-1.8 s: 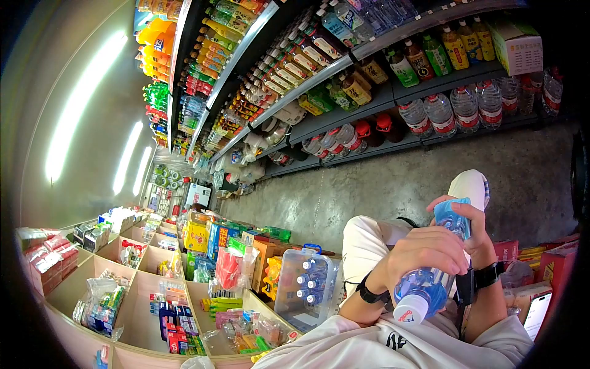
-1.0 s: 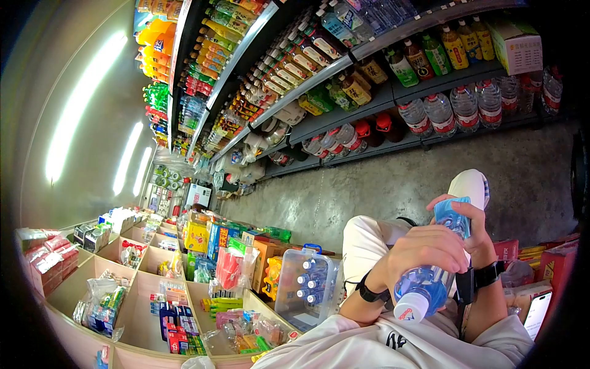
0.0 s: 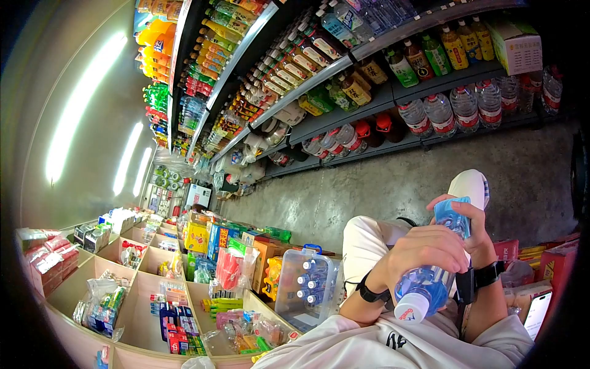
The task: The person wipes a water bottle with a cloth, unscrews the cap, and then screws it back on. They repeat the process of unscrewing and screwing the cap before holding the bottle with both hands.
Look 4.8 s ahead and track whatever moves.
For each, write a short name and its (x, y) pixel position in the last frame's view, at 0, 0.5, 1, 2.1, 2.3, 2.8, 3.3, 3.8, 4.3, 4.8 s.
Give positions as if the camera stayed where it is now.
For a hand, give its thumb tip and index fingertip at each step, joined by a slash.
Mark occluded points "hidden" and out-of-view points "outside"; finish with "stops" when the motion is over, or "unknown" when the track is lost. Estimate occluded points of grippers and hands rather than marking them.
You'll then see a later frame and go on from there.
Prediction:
clear water bottle with white cap: (434, 264) (435, 263) (443, 260) (416, 224) (414, 227) (418, 226) (416, 222) (400, 233) (382, 246) (374, 259)
blue cloth: (453, 210) (453, 209) (453, 207) (444, 238) (445, 241) (446, 251) (442, 247) (440, 245) (443, 233) (444, 229)
left hand: (448, 303)/(455, 266) (448, 301)/(455, 264) (454, 294)/(463, 263) (435, 227)/(414, 187) (424, 239)/(412, 187) (426, 228)/(417, 181) (428, 207)/(401, 177) (377, 242)/(382, 184) (343, 283)/(329, 227) (346, 309)/(302, 265)

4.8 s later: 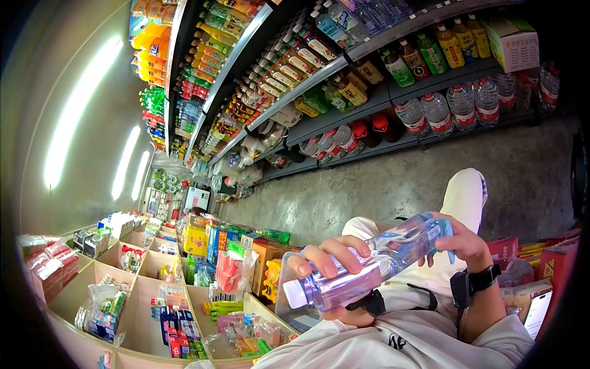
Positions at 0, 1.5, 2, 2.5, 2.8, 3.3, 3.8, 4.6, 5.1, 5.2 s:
clear water bottle with white cap: (371, 263) (378, 235) (352, 236) (349, 242) (348, 246) (351, 239) (348, 243) (383, 257) (414, 253) (411, 252)
blue cloth: (442, 232) (433, 232) (416, 226) (426, 239) (476, 289) (519, 325) (470, 269) (437, 258) (450, 254) (449, 256)
left hand: (342, 314)/(298, 271) (355, 256)/(336, 213) (325, 260)/(308, 211) (303, 262)/(289, 212) (284, 265)/(278, 224) (282, 253)/(280, 215) (285, 261)/(277, 213) (329, 281)/(320, 218) (382, 278)/(362, 210) (371, 276)/(356, 210)
right hand: (436, 244)/(414, 225) (426, 229)/(418, 205) (403, 234)/(400, 208) (411, 240)/(408, 218) (487, 299)/(470, 262) unknown

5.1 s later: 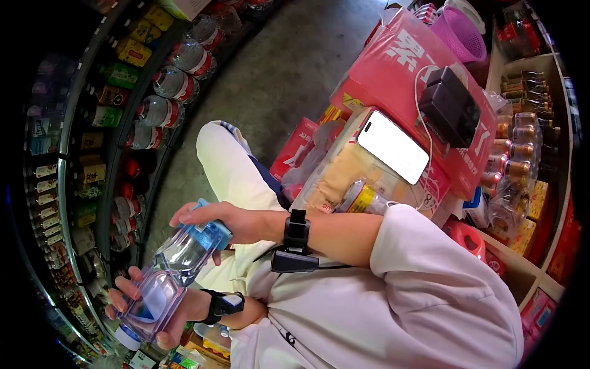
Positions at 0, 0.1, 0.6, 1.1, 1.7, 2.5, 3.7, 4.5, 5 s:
clear water bottle with white cap: (169, 280) (168, 280) (178, 295) (192, 298) (181, 284) (201, 252) (183, 268) (184, 257) (163, 265)
blue cloth: (210, 231) (212, 233) (212, 241) (215, 227) (213, 215) hidden (218, 215) (223, 207) (214, 215)
left hand: (155, 333)/(109, 299) (155, 337)/(110, 302) (198, 361)/(131, 341) (232, 347)/(148, 343) (228, 336)/(135, 317) (217, 314)/(162, 278) (184, 303)/(123, 298) (205, 308)/(113, 288) (167, 298)/(110, 280)
right hand: (186, 211)/(173, 221) (184, 217)/(173, 227) (188, 240)/(192, 258) (190, 211)/(185, 238) (195, 192)/(187, 227) (204, 200)/(189, 211) (200, 184)/(184, 210) (208, 178)/(186, 204) (199, 190)/(183, 206)

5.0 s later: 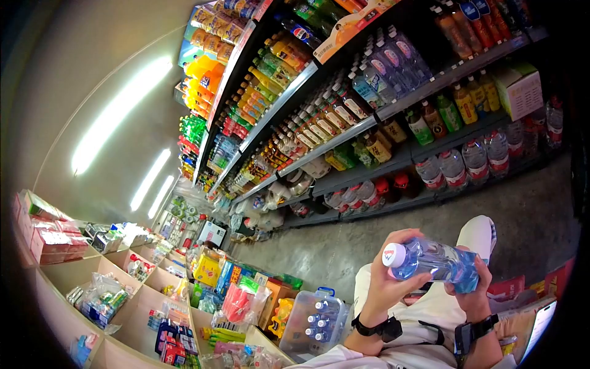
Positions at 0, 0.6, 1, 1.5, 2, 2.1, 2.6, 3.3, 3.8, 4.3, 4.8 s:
clear water bottle with white cap: (430, 261) (441, 271) (434, 251) (434, 257) (436, 264) stops
left hand: (431, 276)/(415, 230) (441, 297)/(426, 253) (427, 267)/(404, 220) (408, 252)/(402, 232) (406, 270)/(412, 239) (407, 276)/(413, 241) (415, 276)/(417, 241) (412, 277)/(414, 234) (411, 278)/(415, 235) (410, 275)/(414, 234) (407, 274)/(414, 234)

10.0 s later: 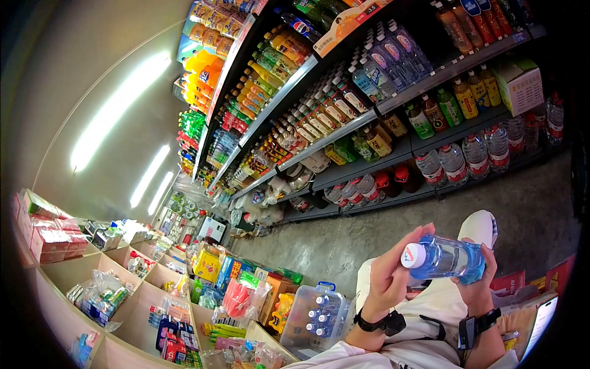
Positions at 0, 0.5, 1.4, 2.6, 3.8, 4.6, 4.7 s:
left hand: (411, 263)/(416, 223) (412, 267)/(417, 225) (411, 267)/(418, 226) (412, 266)/(418, 225) (414, 268)/(420, 227) (427, 276)/(423, 235) (429, 277)/(426, 240)

